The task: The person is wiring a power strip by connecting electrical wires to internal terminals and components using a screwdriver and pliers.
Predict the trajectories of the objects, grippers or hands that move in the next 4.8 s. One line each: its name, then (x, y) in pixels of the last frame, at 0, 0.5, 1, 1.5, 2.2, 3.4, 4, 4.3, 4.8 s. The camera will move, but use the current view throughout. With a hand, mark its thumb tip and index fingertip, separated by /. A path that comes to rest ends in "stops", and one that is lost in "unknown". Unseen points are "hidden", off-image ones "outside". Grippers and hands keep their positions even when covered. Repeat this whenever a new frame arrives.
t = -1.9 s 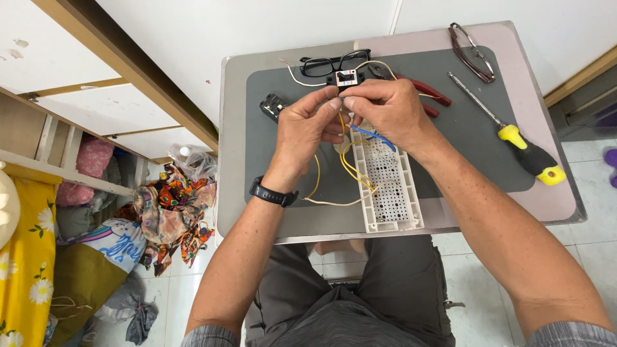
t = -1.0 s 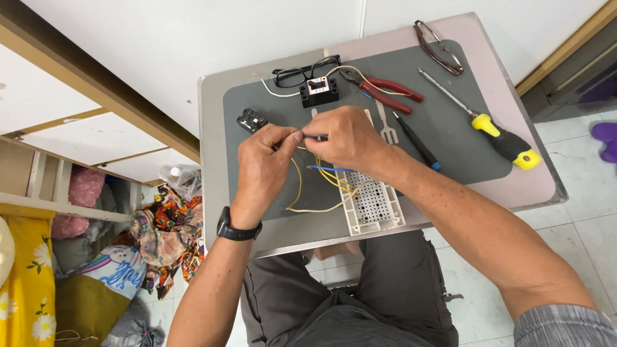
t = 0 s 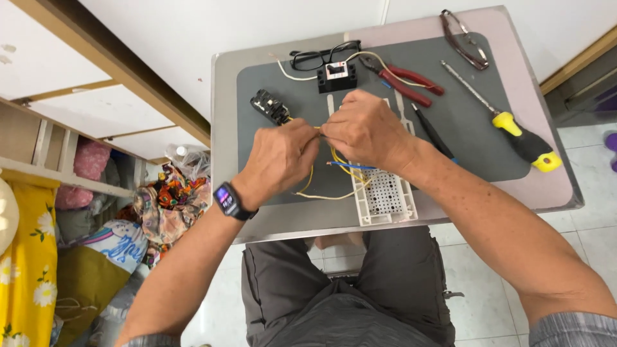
white power strip with attached wires: (381, 178) (381, 178) (381, 178) (381, 178) (381, 178) (385, 132) (388, 131) (377, 143) (367, 144)
black switch block with yellow wires: (270, 107) (270, 107) (270, 107) (270, 107) (270, 107) (271, 135) (253, 146) (255, 153) (247, 152)
left hand: (317, 137)/(309, 149) (310, 134)/(308, 115) (318, 128)/(324, 139) (316, 125)/(315, 129) (233, 109)/(245, 131) (273, 151)/(266, 113) (260, 156)/(237, 129) (261, 164)/(244, 135) (254, 165)/(235, 128)
right hand: (324, 130)/(335, 138) (324, 127)/(329, 129) (325, 126)/(329, 126) (329, 121)/(336, 128) (509, 78)/(524, 53) (401, 184)/(411, 153) (434, 171)/(409, 160) (389, 188)/(387, 195) (352, 211)/(352, 202)

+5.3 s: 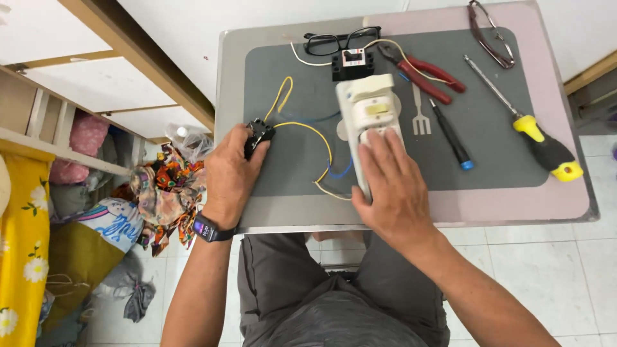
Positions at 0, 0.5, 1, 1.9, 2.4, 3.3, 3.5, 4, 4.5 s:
white power strip with attached wires: (372, 130) (382, 138) (370, 140) (367, 141) (363, 141) stops
black switch block with yellow wires: (257, 136) (254, 137) (253, 140) (252, 140) (254, 141) (260, 142) (260, 149) stops
left hand: (267, 145)/(251, 137) (266, 144)/(245, 120) (267, 153)/(235, 111) (264, 157)/(235, 115) (194, 130)/(209, 118) (243, 142)/(255, 140) (244, 145)/(256, 154) (242, 146)/(262, 151) (242, 146)/(265, 148)
right hand: (359, 185)/(358, 149) (373, 186)/(392, 160) (359, 139)/(375, 106) (358, 144)/(365, 114) (360, 143)/(368, 102) (362, 144)/(369, 101) (362, 145)/(368, 102) (360, 144)/(366, 103) (362, 142)/(365, 109)

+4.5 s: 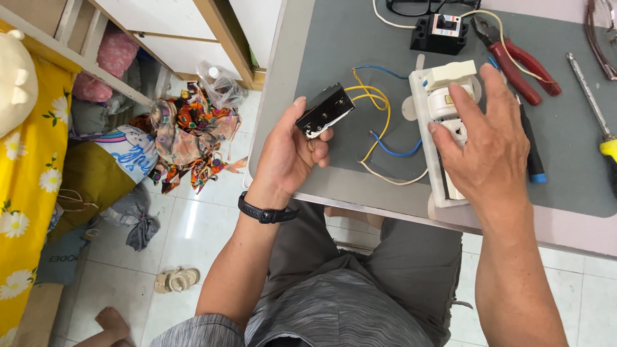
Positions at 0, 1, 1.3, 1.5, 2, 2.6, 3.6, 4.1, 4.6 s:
white power strip with attached wires: (448, 127) (448, 126) (448, 126) (448, 127) (448, 128) (449, 127) (457, 119) (459, 133) (459, 133)
black switch block with yellow wires: (324, 111) (324, 112) (327, 112) (321, 111) (320, 111) (323, 111) (321, 110) (327, 110) (347, 118)
left hand: (304, 100)/(326, 109) (301, 104)/(325, 112) (304, 105)/(329, 114) (299, 103)/(324, 111) (296, 102)/(322, 119) (299, 101)/(324, 116) (293, 99)/(320, 120) (299, 100)/(330, 120) (343, 138)/(336, 93)
right hand: (437, 126)/(454, 89) (438, 125)/(465, 78) (437, 123)/(454, 91) (440, 124)/(457, 87) (437, 124)/(456, 100) (436, 126)/(454, 100) (433, 121)/(464, 78) (469, 121)/(503, 75) (479, 209)/(541, 171)

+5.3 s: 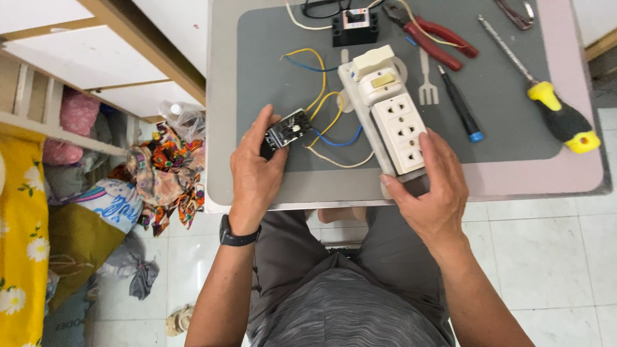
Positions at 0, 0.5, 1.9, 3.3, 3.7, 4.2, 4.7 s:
black switch block with yellow wires: (287, 130) (288, 124) (280, 124) (260, 124) stops
left hand: (281, 149)/(269, 107) (281, 144)/(266, 115) (285, 140)/(266, 99) (308, 143)/(291, 122) (293, 158)/(297, 145) (293, 165)/(299, 164) (298, 167)/(302, 178)
right hand: (386, 172)/(424, 136) (457, 135)/(486, 118) (481, 127)/(474, 123) (327, 124)/(325, 122) (305, 176)/(306, 156) (309, 167)/(303, 157) (315, 167)/(306, 163)

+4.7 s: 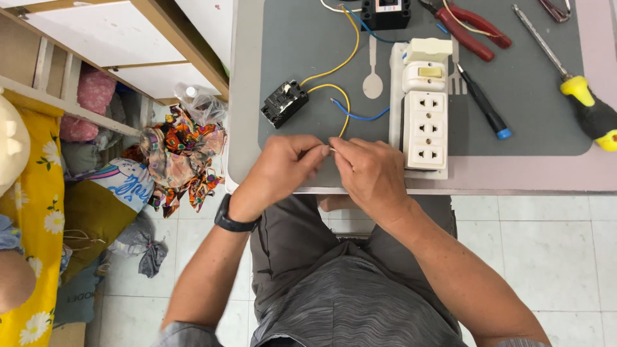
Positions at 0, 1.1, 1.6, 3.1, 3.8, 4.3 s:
white power strip with attached wires: (422, 109) (422, 109) (422, 109) (456, 96) (467, 96) (467, 96)
left hand: (323, 148)/(325, 160) (320, 150)/(328, 146) (345, 130)/(341, 148) (354, 26)/outside (351, 45)/(357, 46) (353, 43)/(357, 60)
right hand: (340, 148)/(331, 144) (343, 150)/(340, 145) (344, 161)/(347, 159) (464, 130)/(469, 106) (358, 48)/(351, 31) (368, 44)/(361, 47)

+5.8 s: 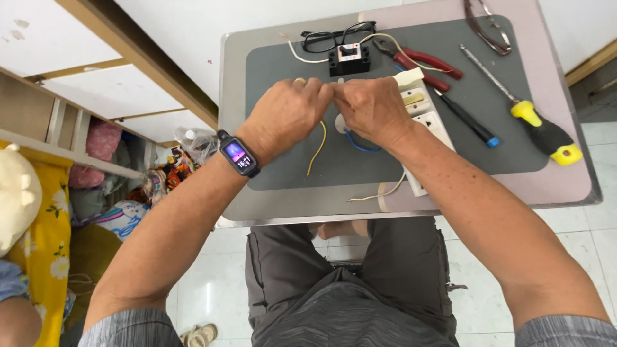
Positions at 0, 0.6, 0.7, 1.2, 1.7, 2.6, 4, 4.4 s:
white power strip with attached wires: (424, 125) (424, 125) (424, 125) (424, 125) (424, 125) (421, 126) (267, 72) (265, 83)
left hand: (318, 96)/(318, 100) (320, 108)/(311, 111) (315, 100)/(313, 114) (337, 93)/(337, 96) (317, 62)/(313, 69) (301, 72)/(293, 87) (252, 92)/(269, 102) (234, 87)/(219, 97)
right hand: (332, 89)/(341, 101) (332, 94)/(336, 102) (334, 93)/(340, 103) (348, 72)/(348, 69) (363, 91)/(374, 110) (402, 136)/(425, 82) (259, 114)/(271, 68) (325, 145)/(328, 122)

